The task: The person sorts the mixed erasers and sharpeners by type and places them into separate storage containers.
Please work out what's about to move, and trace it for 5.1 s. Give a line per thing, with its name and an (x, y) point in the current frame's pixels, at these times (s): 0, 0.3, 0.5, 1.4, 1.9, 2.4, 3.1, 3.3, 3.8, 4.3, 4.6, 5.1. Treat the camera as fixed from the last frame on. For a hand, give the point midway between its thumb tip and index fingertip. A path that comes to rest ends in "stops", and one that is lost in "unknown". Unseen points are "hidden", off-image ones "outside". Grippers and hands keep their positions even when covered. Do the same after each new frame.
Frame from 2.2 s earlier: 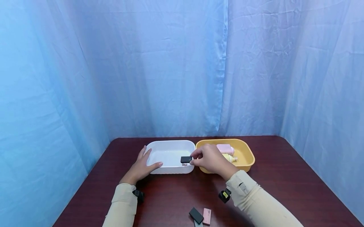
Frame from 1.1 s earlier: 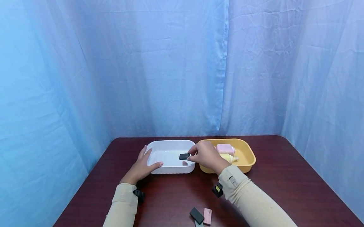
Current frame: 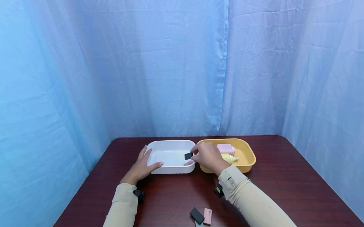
black eraser: hidden (188, 156) (187, 156) (186, 156) (181, 163) stops

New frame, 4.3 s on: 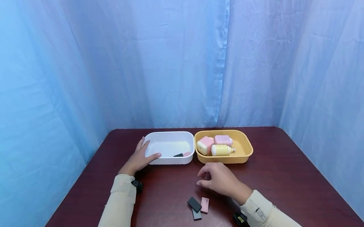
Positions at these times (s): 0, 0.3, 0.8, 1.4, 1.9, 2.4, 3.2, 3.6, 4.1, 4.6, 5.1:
black eraser: (195, 204) (195, 204) (195, 204) (194, 204) (194, 204) (194, 204) (195, 200) (195, 194) (195, 190) (195, 184) (196, 176)
right hand: (201, 179) (201, 187) (199, 200) (202, 204) (205, 201) (203, 201) (204, 198) (204, 192) (203, 188) (202, 183) (203, 177)

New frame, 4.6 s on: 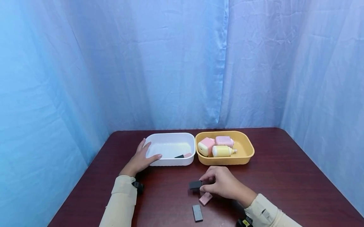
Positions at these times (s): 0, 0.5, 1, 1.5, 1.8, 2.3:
black eraser: (196, 185) (197, 178) (196, 169) (195, 161) (193, 157) (191, 152)
right hand: (203, 184) (204, 178) (203, 170) (201, 163) (200, 160) (199, 155)

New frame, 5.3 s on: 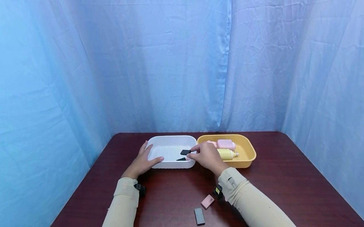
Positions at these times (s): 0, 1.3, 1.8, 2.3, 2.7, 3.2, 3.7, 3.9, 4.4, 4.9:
black eraser: (185, 152) (191, 157) stops
gray eraser: (200, 216) (200, 216) (200, 216) (200, 216) (200, 216) (197, 211) (201, 198) (202, 196) stops
right hand: (191, 153) (194, 163) (198, 175) (202, 187) (202, 205) (201, 210) (206, 198) (207, 196) (208, 193) (211, 191)

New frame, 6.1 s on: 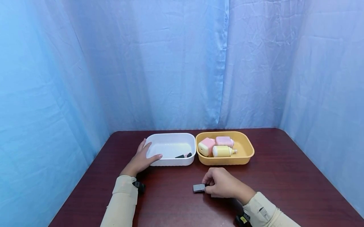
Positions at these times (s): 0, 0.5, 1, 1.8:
gray eraser: (199, 188) (199, 183) (197, 177) (193, 165)
right hand: (208, 185) (207, 182) (205, 177) (201, 167)

